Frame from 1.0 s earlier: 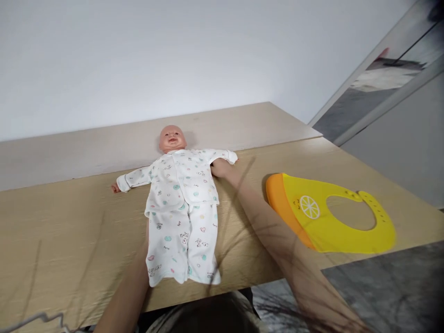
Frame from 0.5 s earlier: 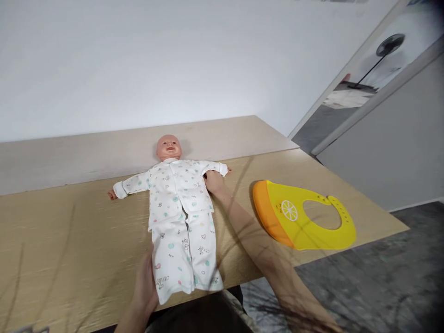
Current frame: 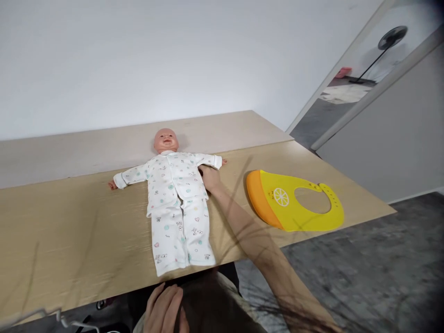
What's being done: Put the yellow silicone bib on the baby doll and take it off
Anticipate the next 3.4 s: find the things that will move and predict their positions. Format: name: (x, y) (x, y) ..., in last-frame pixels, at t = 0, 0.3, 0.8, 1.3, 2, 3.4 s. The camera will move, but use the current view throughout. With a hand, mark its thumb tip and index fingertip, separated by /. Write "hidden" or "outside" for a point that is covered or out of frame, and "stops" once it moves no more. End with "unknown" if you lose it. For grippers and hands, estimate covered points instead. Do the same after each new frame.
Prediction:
left hand: (169, 303)/(180, 293) (179, 290)/(186, 275) (182, 289)/(184, 271) (182, 291)/(183, 270) (179, 281)/(180, 262) (179, 275)/(176, 260)
right hand: (197, 172)/(195, 171) (199, 174)/(197, 174) (203, 180)/(196, 179) (222, 239)/(214, 238) (199, 283)/(191, 261) (203, 278)/(195, 253)

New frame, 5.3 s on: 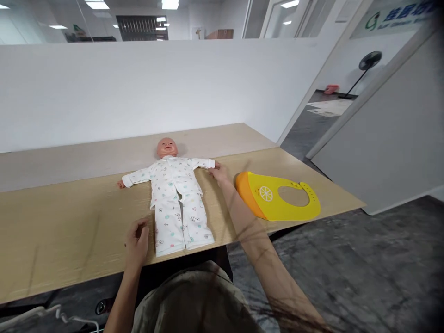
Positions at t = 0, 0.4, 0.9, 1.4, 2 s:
right hand: (210, 168)/(209, 167) (209, 166)/(211, 165) (215, 167)/(216, 165) (214, 168)/(216, 164) (287, 188)/(292, 183)

